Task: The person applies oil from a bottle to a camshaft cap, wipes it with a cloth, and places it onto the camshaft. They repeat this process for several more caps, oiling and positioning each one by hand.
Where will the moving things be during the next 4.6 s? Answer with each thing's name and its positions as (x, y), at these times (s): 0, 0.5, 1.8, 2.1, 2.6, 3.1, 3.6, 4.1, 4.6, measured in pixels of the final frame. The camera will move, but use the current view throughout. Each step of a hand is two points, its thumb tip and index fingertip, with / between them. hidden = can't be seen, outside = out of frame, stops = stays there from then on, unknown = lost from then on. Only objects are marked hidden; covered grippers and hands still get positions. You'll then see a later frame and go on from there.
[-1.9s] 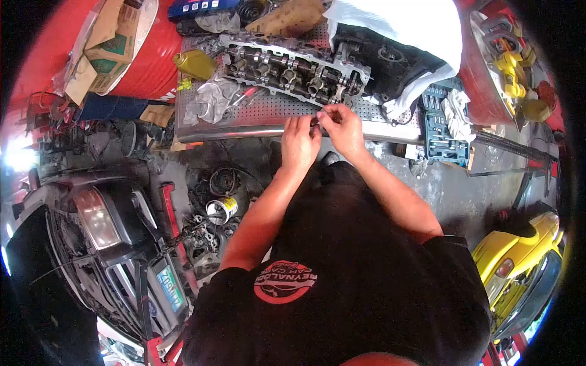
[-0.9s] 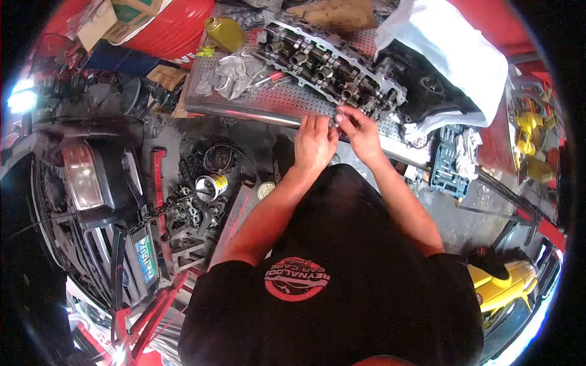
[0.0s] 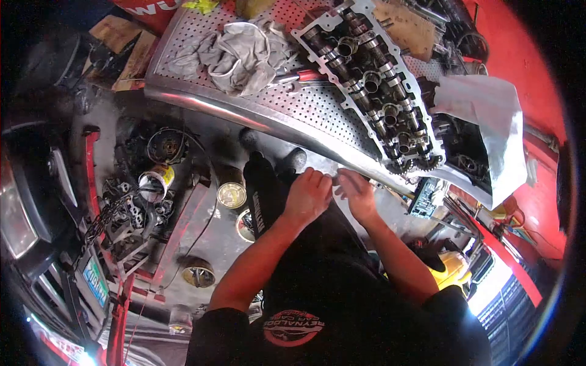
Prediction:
metal camshaft cap: (334, 180) (342, 177) (388, 147) (389, 145) (384, 152) (387, 148) stops
left hand: (329, 190)/(326, 184) (335, 186)/(334, 178) (386, 151)/(382, 146) (384, 149)/(382, 144) (381, 149)/(378, 148) (385, 154)/(380, 153) stops
right hand: (341, 178)/(338, 172) (349, 182)/(347, 173) (389, 213)/(386, 209) (388, 213)/(387, 208) (397, 161)/(392, 155) (399, 154)/(397, 150) stops

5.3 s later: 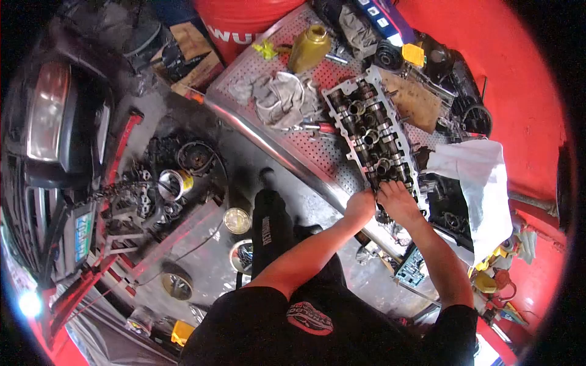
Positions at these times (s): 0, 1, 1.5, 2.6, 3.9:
crumpled grey rag: (284, 98) (291, 114) (281, 115) (294, 101) (294, 101)
metal camshaft cap: hidden hidden hidden outside (386, 122)
left hand: (374, 197)/(369, 197) (286, 78)/(287, 77) (279, 64)/(284, 63) outside (338, 79)/(356, 41)
right hand: (385, 201)/(383, 196) (290, 85)/(278, 97) (289, 98)/(285, 116) (342, 20)/(363, 8) (405, 130)/(378, 104)

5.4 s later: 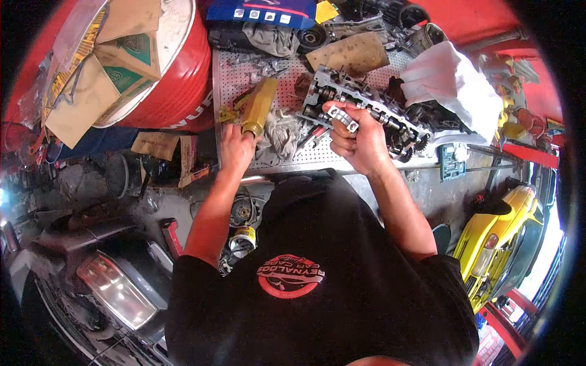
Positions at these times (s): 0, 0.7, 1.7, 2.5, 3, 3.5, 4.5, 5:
yellow oil bottle: (259, 105) (253, 68) (240, 57) (261, 102) stops
metal camshaft cap: (343, 119) (335, 126) (346, 129) (332, 116) (321, 114) (319, 121) (353, 160) (339, 148)
left hand: (259, 140)/(248, 135) (263, 118)/(251, 110) (256, 102)/(245, 98) (261, 119)/(255, 104) (295, 139)/(311, 106) (311, 152)/(315, 114) (353, 168)/(350, 153) (342, 149)/(335, 145)
right hand: (348, 109)/(326, 107) (340, 117)/(319, 116) (349, 121)/(329, 121) (338, 111)/(320, 108) (323, 108)/(314, 111) (319, 112)/(315, 119) (362, 168)/(354, 153) (366, 164)/(353, 151)

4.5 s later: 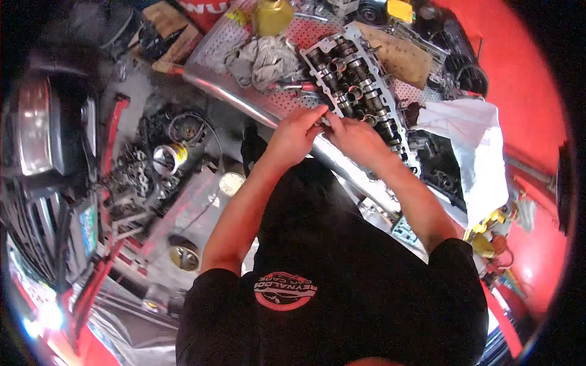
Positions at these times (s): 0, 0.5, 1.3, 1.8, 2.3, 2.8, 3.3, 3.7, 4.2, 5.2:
metal camshaft cap: (324, 120) (318, 105) (320, 73) (321, 72) (321, 74) (322, 72) (322, 72) (321, 75) (319, 73) hidden
left hand: (318, 128)/(327, 109) (320, 108)/(316, 99) (318, 78)/(315, 73) (319, 79)/(317, 71) (316, 77)/(313, 77) (317, 79)/(312, 78) (316, 78)/(313, 77) (316, 77)/(312, 80) (315, 76)/(311, 76) outside
right hand: (328, 137)/(330, 116) (337, 129)/(332, 103) (346, 158)/(349, 141) (338, 103)/(337, 91) (329, 74)/(323, 67) (328, 72)/(323, 66) (331, 71)/(321, 65) (327, 73)/(323, 69) (328, 75)/(324, 71) (326, 72)/(326, 67)

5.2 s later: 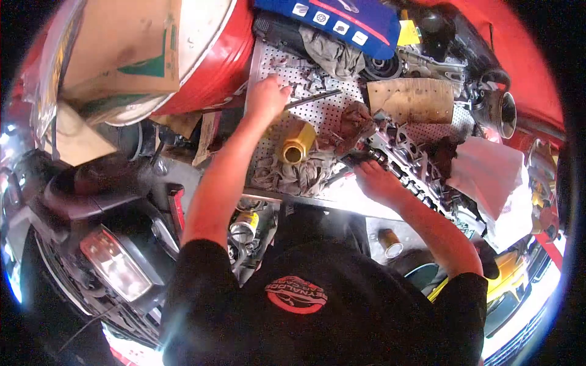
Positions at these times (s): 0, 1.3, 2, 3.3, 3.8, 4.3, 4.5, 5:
yellow oil bottle: (297, 143) (297, 143) (297, 143) (297, 143) (297, 143) (297, 143) (287, 140) (267, 140)
crumpled grey rag: (295, 175) hidden (305, 171) (301, 185) (301, 172) stops
metal camshaft cap: hidden hidden (365, 210) (330, 183) (327, 182) (354, 190) (361, 202) (342, 214)
left hand: (289, 87)/(277, 84) (326, 233)/(328, 228) (308, 195)/(303, 192) (298, 205)/(303, 196) (301, 198)/(303, 189) (293, 187)/(291, 175) (282, 179)/(274, 164) (271, 201)/(259, 200)
right hand: (364, 183)/(362, 175) (332, 223)/(326, 204) (369, 195)/(358, 204) (334, 168)/(318, 161) (337, 168)/(323, 163) (369, 181)/(349, 181) (377, 185)/(353, 194) (361, 196)/(335, 202)

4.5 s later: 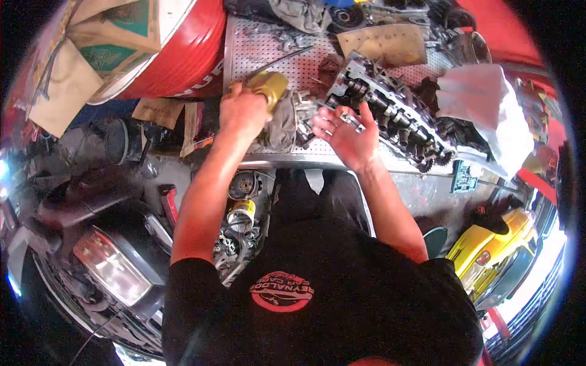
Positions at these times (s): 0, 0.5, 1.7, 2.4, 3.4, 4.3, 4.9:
yellow oil bottle: (267, 90) (246, 83) (252, 38) (279, 75) stops
metal camshaft cap: (352, 123) (336, 144) (351, 155) (361, 131) (404, 183) (390, 199) (423, 203)
left hand: (266, 120)/(256, 107) (257, 135)/(244, 131) (269, 100)/(251, 90) (301, 111)/(307, 82) (403, 216)/(411, 195) (384, 204)/(383, 200) (417, 207)/(417, 207)
right hand: (365, 104)/(342, 113) (351, 121)/(325, 132) (367, 138)/(345, 143) (382, 122)/(352, 121) (419, 170)/(394, 175) (395, 201)/(391, 193) (428, 201)/(426, 197)

